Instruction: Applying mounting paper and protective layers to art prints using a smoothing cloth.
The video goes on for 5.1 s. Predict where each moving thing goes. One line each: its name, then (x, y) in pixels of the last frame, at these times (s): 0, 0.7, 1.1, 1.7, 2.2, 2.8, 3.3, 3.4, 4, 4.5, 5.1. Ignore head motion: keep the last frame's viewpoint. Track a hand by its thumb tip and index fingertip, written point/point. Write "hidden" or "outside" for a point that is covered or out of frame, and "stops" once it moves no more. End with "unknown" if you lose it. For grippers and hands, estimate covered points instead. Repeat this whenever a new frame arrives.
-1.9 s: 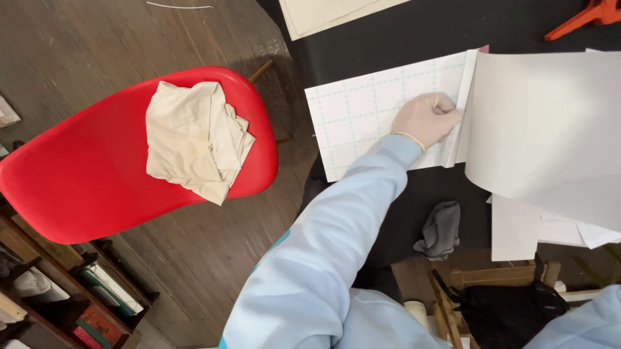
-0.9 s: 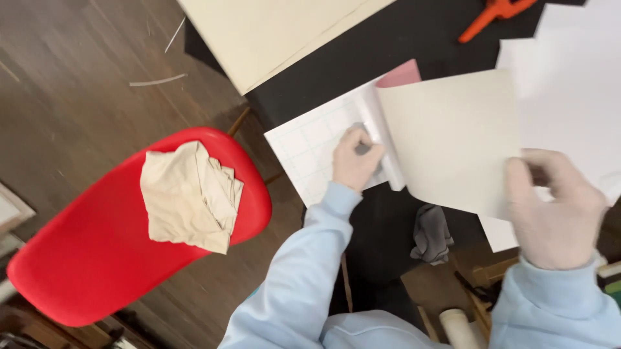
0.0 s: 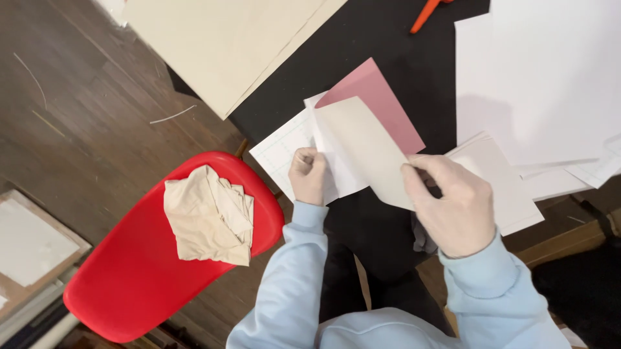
glossy white backing paper with grid: (320, 150) (316, 153) (316, 156) (304, 158) (316, 150) (312, 151) (310, 159) (310, 159) (316, 168) (309, 169) (310, 167)
left hand: (321, 156)/(318, 156) (323, 162)/(314, 167) (310, 165)/(299, 171) (301, 169)/(285, 157) (316, 166)/(296, 152) (303, 165)/(288, 164) (288, 174)/(282, 179) (288, 174)/(282, 180) (286, 185)/(278, 176) (281, 186)/(246, 159) (286, 180)/(280, 153)
right hand: (407, 169)/(412, 157) (405, 168)/(411, 156) (411, 164)/(418, 156) (418, 163)/(425, 152) (422, 157)/(430, 150) (411, 157)/(420, 151) stops

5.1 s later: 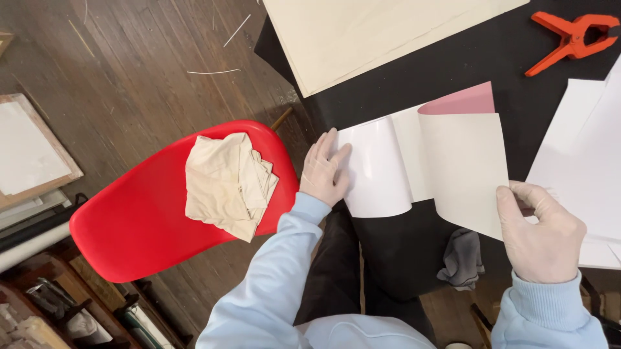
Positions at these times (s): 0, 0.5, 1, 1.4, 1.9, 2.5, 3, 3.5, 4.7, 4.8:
glossy white backing paper with grid: (374, 169) (376, 173) (373, 176) (371, 175) (358, 183) (358, 179) (358, 182) (352, 191) (352, 180) (358, 174)
left hand: (343, 174)/(348, 146) (356, 166)/(333, 138) (346, 169)/(334, 167) (343, 170)/(331, 168) (328, 173)/(315, 173) (324, 175)/(326, 143) (343, 160)/(326, 155) (334, 166)/(332, 156) (325, 171)/(334, 141) (326, 171)/(333, 137)

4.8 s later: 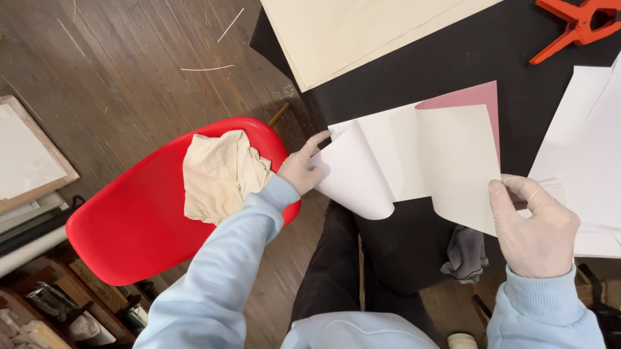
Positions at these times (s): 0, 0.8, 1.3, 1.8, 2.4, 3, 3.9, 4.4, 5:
glossy white backing paper with grid: (355, 173) (353, 174) (337, 195) (332, 199) (341, 188) (337, 193) (343, 181) (345, 179) (337, 195)
left hand: (323, 170)/(329, 135) (333, 173)/(324, 143) (321, 174)/(325, 151) (312, 178)/(316, 168) (318, 178)/(321, 153) (331, 166)/(319, 155) (324, 171)/(320, 167) (322, 171)/(317, 167) (311, 178)/(318, 165)

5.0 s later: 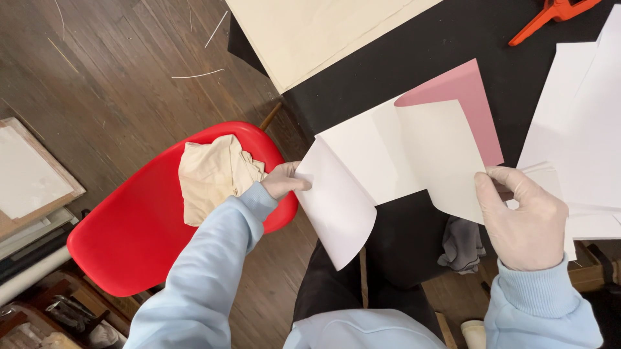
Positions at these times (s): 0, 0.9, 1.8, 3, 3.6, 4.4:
pink art print with cream back: (447, 143) (451, 142) (466, 137) hidden (526, 38) (416, 140)
glossy white backing paper with grid: (335, 201) (340, 200) (312, 235) (474, 117) (484, 118) (480, 113)
left hand: (308, 185)/(315, 173) (307, 202)/(313, 187) (282, 261)/(284, 246) (497, 64)/(500, 56) (458, 76)/(459, 46) (452, 72)/(459, 33)
right hand: (481, 179)/(488, 170) (488, 178)/(495, 169) (501, 178)/(508, 169) (440, 162)/(461, 150) (466, 164)/(486, 158) (451, 163)/(471, 174)

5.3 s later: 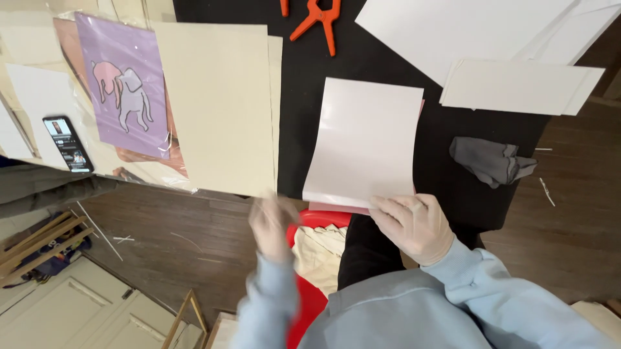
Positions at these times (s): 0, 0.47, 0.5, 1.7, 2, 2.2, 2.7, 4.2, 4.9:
pink art print with cream back: (342, 207) (333, 118) stops
glossy white backing paper with grid: (365, 142) (368, 141) (367, 141) (381, 143) (375, 148) (372, 149) stops
dark gray smoothing cloth: (490, 161) (490, 161) (490, 161) (493, 121) (392, 88) (392, 94) (380, 89) (396, 102) (359, 95)
left hand: (280, 197)/(297, 205) (358, 218)/(363, 206) (359, 218)/(363, 206) (372, 215)/(370, 204) (373, 213)/(369, 202) (371, 212)/(365, 201) (371, 213)/(372, 204) stops
right hand: (382, 212)/(374, 204) (384, 224)/(370, 213) (384, 224)/(371, 214) (500, 133)/(494, 107) (414, 97)/(384, 88) (408, 106)/(381, 97) (395, 99)/(370, 91) (410, 118)/(383, 104) (377, 107)/(347, 97)

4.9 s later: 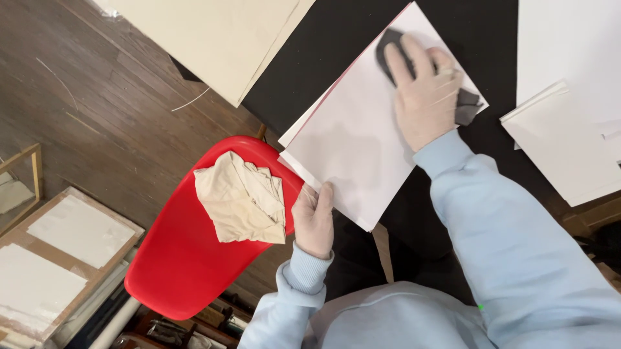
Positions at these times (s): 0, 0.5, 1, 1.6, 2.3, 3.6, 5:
glossy white backing paper with grid: (371, 121) (375, 122) (373, 127) (362, 115) (362, 113) (372, 116) (384, 112)
dark gray smoothing cloth: (403, 60) (402, 64) (430, 105) (420, 96) (419, 60) (397, 66) (357, 174)
left hand: (327, 187)/(332, 180) (329, 187)/(334, 175) (326, 190)/(329, 179) (320, 169)/(321, 172) (318, 170)/(318, 174) (320, 172)/(321, 175) (321, 170)/(322, 170)
right hand: (408, 88)/(393, 51) (408, 90)/(388, 55) (428, 120)/(417, 93) (421, 121)/(414, 94) (421, 89)/(414, 56) (397, 85)/(380, 61) (376, 184)/(352, 171)

